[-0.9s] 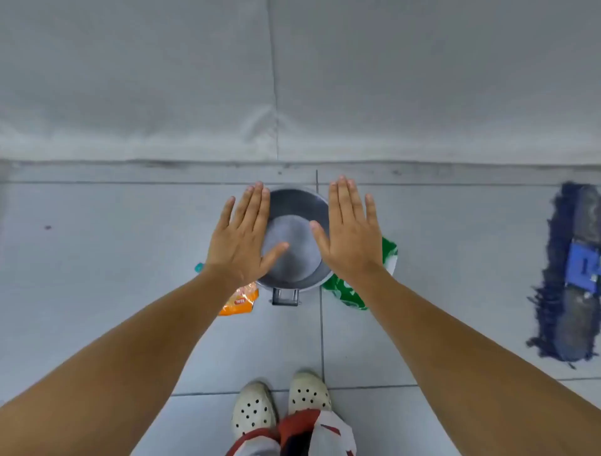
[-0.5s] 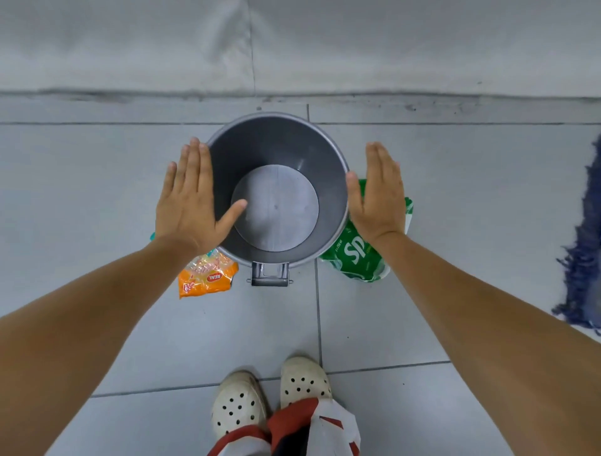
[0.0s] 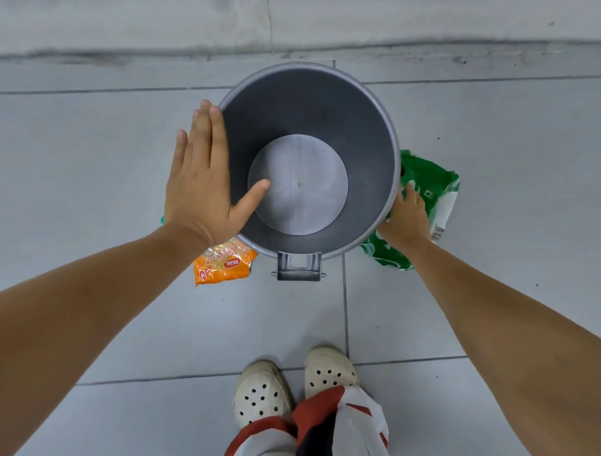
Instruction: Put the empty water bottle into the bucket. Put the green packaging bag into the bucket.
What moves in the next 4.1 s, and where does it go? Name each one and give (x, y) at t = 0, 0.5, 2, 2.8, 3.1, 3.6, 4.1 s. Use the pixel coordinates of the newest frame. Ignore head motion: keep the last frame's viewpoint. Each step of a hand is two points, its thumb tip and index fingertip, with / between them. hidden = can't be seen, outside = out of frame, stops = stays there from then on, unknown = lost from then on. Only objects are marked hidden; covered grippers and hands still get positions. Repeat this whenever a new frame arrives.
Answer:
clear water bottle with teal label: hidden (473, 146) (313, 159) hidden hidden hidden hidden
green Sprite packaging bag: (423, 199) (423, 199) (479, 111) (289, 162) (282, 169) stops
clear water bottle with teal label: (166, 220) (166, 220) (166, 220) (166, 220) (166, 220) (175, 225) (183, 228)
left hand: (263, 173)/(215, 109) (266, 175)/(218, 110) (274, 174)/(221, 110) (278, 193)/(214, 118) (276, 189)/(214, 116) (177, 177)/(156, 152) (201, 240)/(193, 217)
right hand: (375, 213)/(391, 181) (457, 148)/(510, 132) (437, 198)/(437, 213) (332, 230)/(323, 228) (342, 156)/(373, 95) (331, 163)/(365, 109) (330, 163)/(359, 110)

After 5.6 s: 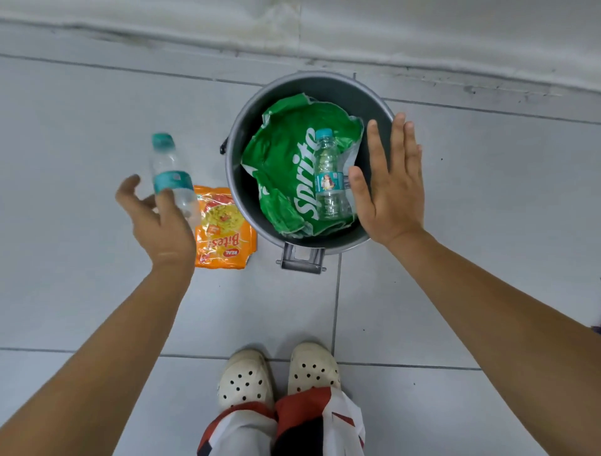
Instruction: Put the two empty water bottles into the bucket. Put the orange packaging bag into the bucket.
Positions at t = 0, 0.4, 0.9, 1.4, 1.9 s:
clear water bottle with teal label: (174, 182) (311, 142) (292, 144) (292, 144) hidden
orange snack bag: (223, 227) (223, 227) (223, 227) (199, 228) (275, 91)
left hand: (156, 192)/(138, 178) (212, 174)/(178, 159) (255, 256)/(216, 211) (211, 254)/(206, 247) (285, 181)/(278, 174)

